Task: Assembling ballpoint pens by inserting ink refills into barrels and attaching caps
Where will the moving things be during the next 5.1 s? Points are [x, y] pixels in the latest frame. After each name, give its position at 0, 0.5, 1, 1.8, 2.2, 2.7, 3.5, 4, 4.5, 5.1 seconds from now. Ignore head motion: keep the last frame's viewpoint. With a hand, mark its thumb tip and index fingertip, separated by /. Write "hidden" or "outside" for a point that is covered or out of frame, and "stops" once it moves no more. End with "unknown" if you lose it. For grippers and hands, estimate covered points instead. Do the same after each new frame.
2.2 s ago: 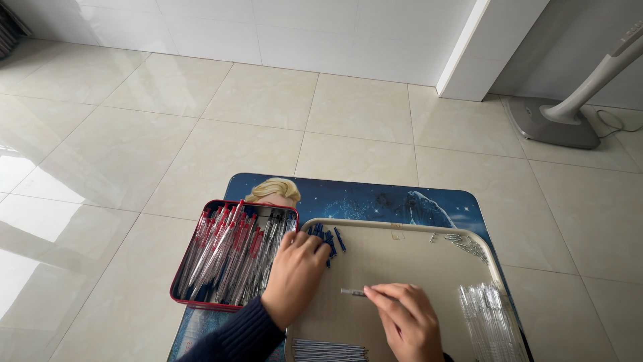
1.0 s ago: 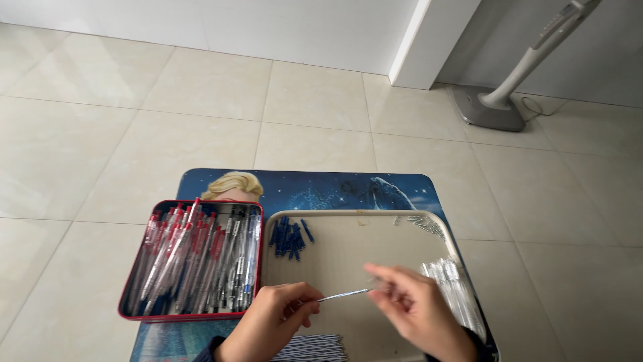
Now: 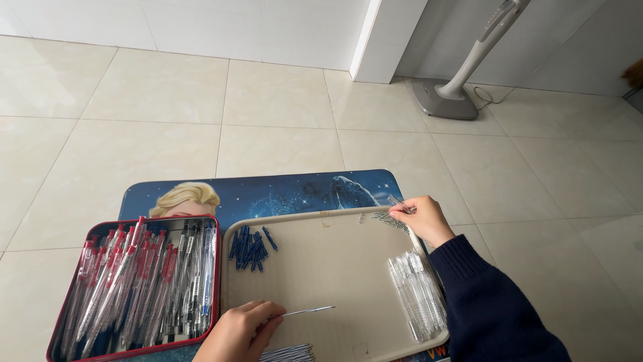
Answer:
clear pen barrel: [410, 209] [434, 242] [432, 280] hidden hidden hidden hidden hidden hidden hidden
thin ink refill: [298, 313] [295, 318] [279, 332] hidden hidden hidden hidden hidden hidden hidden
clear pen barrel: hidden hidden hidden hidden hidden hidden hidden hidden [161, 294] [325, 303]
blue pen plunger: hidden hidden hidden hidden hidden hidden hidden hidden [212, 277] [307, 292]
left hand: [277, 323]/[281, 321] [274, 329]/[281, 324] [258, 343]/[266, 333] [234, 355]/[239, 345] [149, 297]/[155, 295] [150, 278]/[151, 274] [173, 249]/[168, 245] [174, 262]/[170, 257] [172, 306]/[169, 305] [290, 330]/[286, 310]
right hand: [393, 217]/[393, 215] [436, 253]/[430, 240] [433, 283]/[433, 275] [435, 285]/[441, 272] [356, 304]/[349, 286] [320, 306]/[314, 301] [320, 306]/[315, 303] [320, 306]/[315, 304] [322, 318]/[312, 312] [328, 315]/[312, 298]

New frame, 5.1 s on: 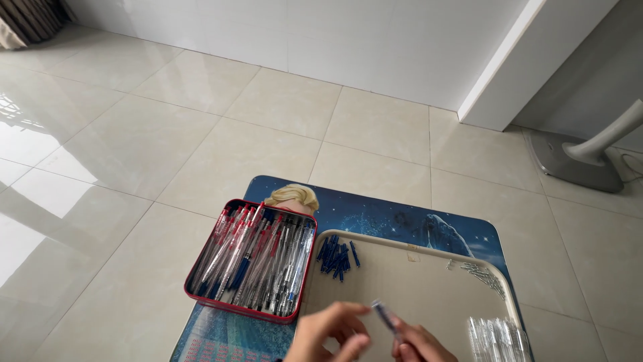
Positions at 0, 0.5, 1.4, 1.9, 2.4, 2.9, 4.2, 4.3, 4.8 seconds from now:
clear pen barrel: [398, 333] [403, 340] [400, 333] [411, 333] [411, 333] [416, 331] [511, 324] [508, 312] [497, 267]
blue pen plunger: [382, 314] [366, 330] [364, 327] [358, 332] [331, 276] hidden [319, 269] stops
left hand: [371, 340]/[369, 320] [361, 332]/[364, 321] [359, 322]/[352, 327] [352, 336]/[344, 334] [335, 305]/[337, 299] [343, 306]/[354, 280] [342, 335]/[351, 327] [339, 335]/[347, 330] [335, 335]/[342, 332]
right hand: [399, 346]/[387, 323] [394, 350]/[383, 326] [389, 344]/[385, 328] [396, 342]/[392, 331] [400, 345]/[396, 330] [410, 346]/[398, 332] [453, 314]/[450, 315] [463, 291]/[466, 293] [484, 284]/[486, 270]

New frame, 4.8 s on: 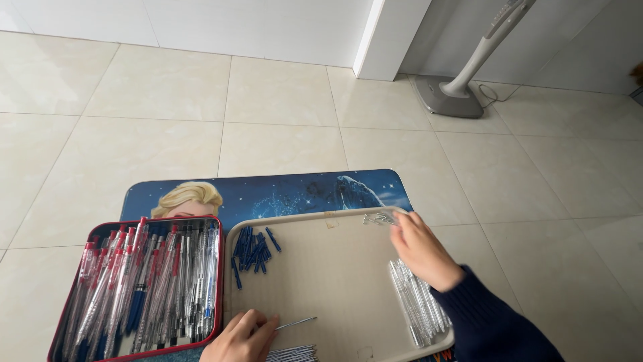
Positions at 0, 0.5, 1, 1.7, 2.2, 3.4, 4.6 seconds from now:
clear pen barrel: [402, 213] [435, 285] [428, 285] hidden hidden hidden hidden
blue pen plunger: hidden hidden hidden hidden hidden [295, 322] [269, 318]
left hand: [269, 333]/[277, 326] [280, 354]/[287, 335] outside/[290, 330] [193, 289]/[188, 288] [193, 286]/[187, 291] [285, 342]/[282, 332] [287, 332]/[274, 339]
right hand: [394, 233]/[394, 218] [426, 293]/[428, 282] [409, 297]/[413, 278] [326, 306]/[321, 298] [326, 307]/[320, 303] [325, 313]/[321, 304] [337, 303]/[330, 292]

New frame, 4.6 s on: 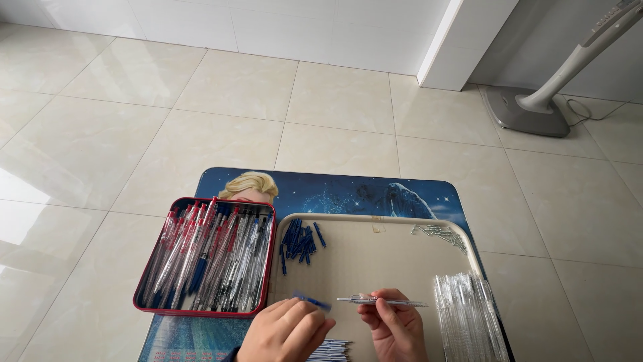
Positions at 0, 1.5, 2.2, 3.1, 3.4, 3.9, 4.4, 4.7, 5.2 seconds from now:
clear pen barrel: [390, 302] [394, 304] [418, 335] [395, 329] [466, 260] [475, 237] [499, 315] [492, 312] hidden
thin ink refill: [372, 301] [376, 302] [364, 331] [342, 320] [335, 310] [332, 309] [325, 313] hidden hidden
left hand: [329, 319]/[317, 323] [325, 272]/[332, 265] [332, 344]/[341, 340] [317, 326]/[328, 322] [314, 317]/[321, 314] [312, 316]/[320, 311] [305, 325]/[315, 310] [296, 348]/[308, 325] [251, 291]/[256, 284]
right hand: [379, 305]/[373, 293] [378, 308]/[374, 299] [391, 338]/[386, 332] [369, 329]/[361, 330] [445, 265]/[441, 260] [472, 248]/[465, 239] [494, 314]/[496, 302] [481, 314]/[494, 303] [380, 324]/[377, 305]

